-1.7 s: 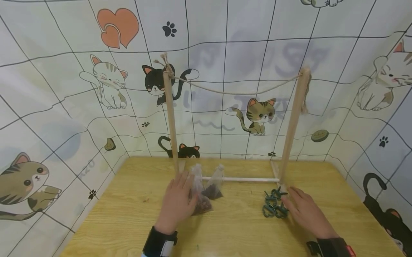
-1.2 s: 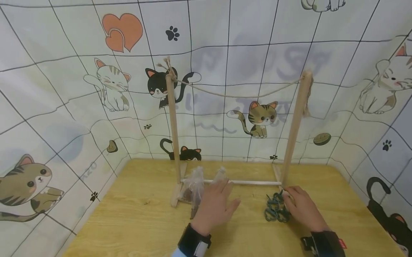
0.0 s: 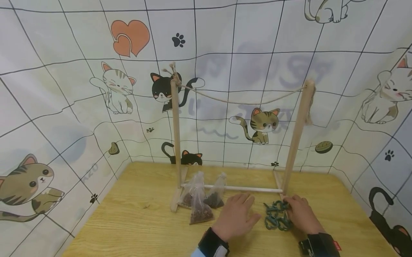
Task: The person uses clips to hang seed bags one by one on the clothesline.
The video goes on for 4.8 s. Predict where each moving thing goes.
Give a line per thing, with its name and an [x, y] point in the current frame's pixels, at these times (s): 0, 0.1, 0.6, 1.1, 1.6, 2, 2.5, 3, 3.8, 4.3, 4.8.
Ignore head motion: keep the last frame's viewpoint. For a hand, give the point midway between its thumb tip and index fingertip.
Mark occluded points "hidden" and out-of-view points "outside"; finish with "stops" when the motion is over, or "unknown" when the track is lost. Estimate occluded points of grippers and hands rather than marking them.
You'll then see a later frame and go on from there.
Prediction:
mesh bag of black seeds: [216, 194] [216, 194] [216, 194] [216, 194] [216, 194] [216, 194] [216, 194] [216, 194] [225, 192] [227, 196] [229, 199]
green plastic clip: [281, 206] [281, 206] [276, 197] [254, 197] [251, 198] [251, 197] [252, 199] [252, 200] [254, 201] stops
left hand: [260, 206] [259, 205] [252, 195] [250, 194] [249, 196] [248, 196] [251, 197] [226, 183] [226, 185] unknown
right hand: [288, 206] [288, 206] [284, 198] [263, 198] [259, 196] [261, 197] [261, 200] [263, 200] stops

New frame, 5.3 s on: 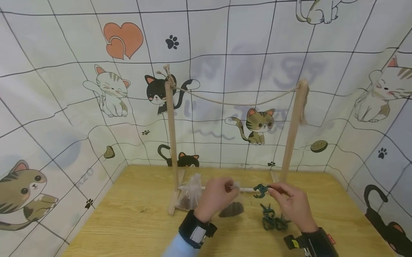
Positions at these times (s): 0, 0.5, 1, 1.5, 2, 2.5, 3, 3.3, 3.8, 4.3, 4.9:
mesh bag of black seeds: [232, 203] [250, 174] [266, 150] [270, 131] [274, 123] [275, 122] [276, 126] [272, 127] stops
green plastic clip: [261, 191] [276, 149] [288, 110] [294, 88] [287, 97] [285, 98] [284, 98] [279, 102] stops
left hand: [240, 190] [259, 159] [271, 129] [276, 112] [281, 101] [281, 101] [273, 107] [251, 115] [224, 138] [219, 164] [219, 185]
right hand: [272, 189] [290, 149] [303, 108] [307, 79] [298, 87] [291, 94] [287, 96] [288, 99] [288, 129] [278, 165] [272, 188]

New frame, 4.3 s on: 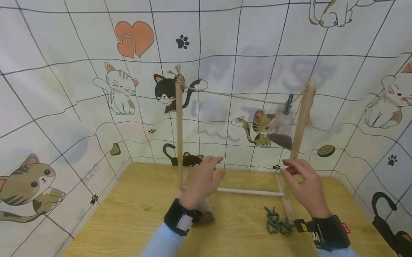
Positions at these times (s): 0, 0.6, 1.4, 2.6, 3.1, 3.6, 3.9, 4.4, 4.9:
green plastic clip: [272, 215] [272, 215] [272, 215] hidden [271, 207] [258, 199] [249, 198] [246, 199] [244, 203]
left hand: [227, 165] [226, 185] [231, 193] [236, 197] [236, 197] [248, 200] [253, 201] [252, 202] [249, 205]
right hand: [286, 167] [279, 190] [277, 203] [274, 218] [273, 210] [259, 196] [253, 199] stops

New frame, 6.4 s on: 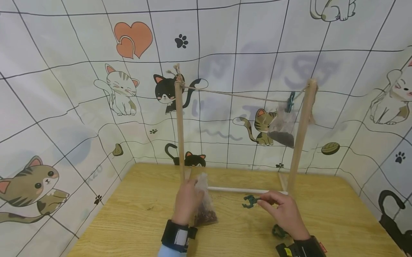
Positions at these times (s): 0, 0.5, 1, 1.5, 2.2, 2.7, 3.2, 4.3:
mesh bag of brown seeds: [205, 208] [205, 208] [206, 208] [209, 210] [240, 196] [252, 170] [259, 145] [262, 126]
green plastic clip: [250, 201] [250, 202] [250, 202] [251, 201] [271, 168] [283, 128] [284, 103] [271, 102]
left hand: [202, 186] [204, 188] [205, 190] [212, 197] [242, 181] [257, 154] [261, 125] [267, 102]
right hand: [261, 201] [261, 201] [261, 201] [262, 201] [285, 171] [299, 131] [297, 103] [280, 96]

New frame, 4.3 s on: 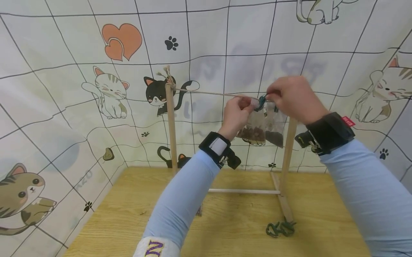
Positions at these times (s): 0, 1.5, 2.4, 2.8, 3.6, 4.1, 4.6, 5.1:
green plastic clip: [273, 230] [273, 230] [273, 230] [273, 230] [273, 230] [273, 230] [271, 228] [263, 215]
left hand: [257, 103] [224, 121] [200, 166] [202, 178] [216, 190] [240, 206] [245, 212] [241, 207]
right hand: [269, 97] [290, 115] [273, 180] [269, 191] [272, 201] [273, 221] [275, 230] [263, 212]

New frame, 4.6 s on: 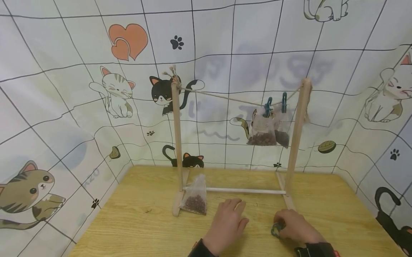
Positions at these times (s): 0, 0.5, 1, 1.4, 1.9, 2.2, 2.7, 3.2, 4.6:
green plastic clip: [277, 229] [269, 216] [250, 213] [247, 214] [244, 207] [245, 208] [249, 213] [252, 210] [251, 209]
left hand: [250, 212] [246, 207] [249, 209] [248, 211] [243, 204] [244, 206] [237, 201] [205, 181] [209, 187]
right hand: [281, 230] [269, 213] [253, 207] [249, 208] [254, 206] [255, 206] [256, 210] [259, 208] [260, 207]

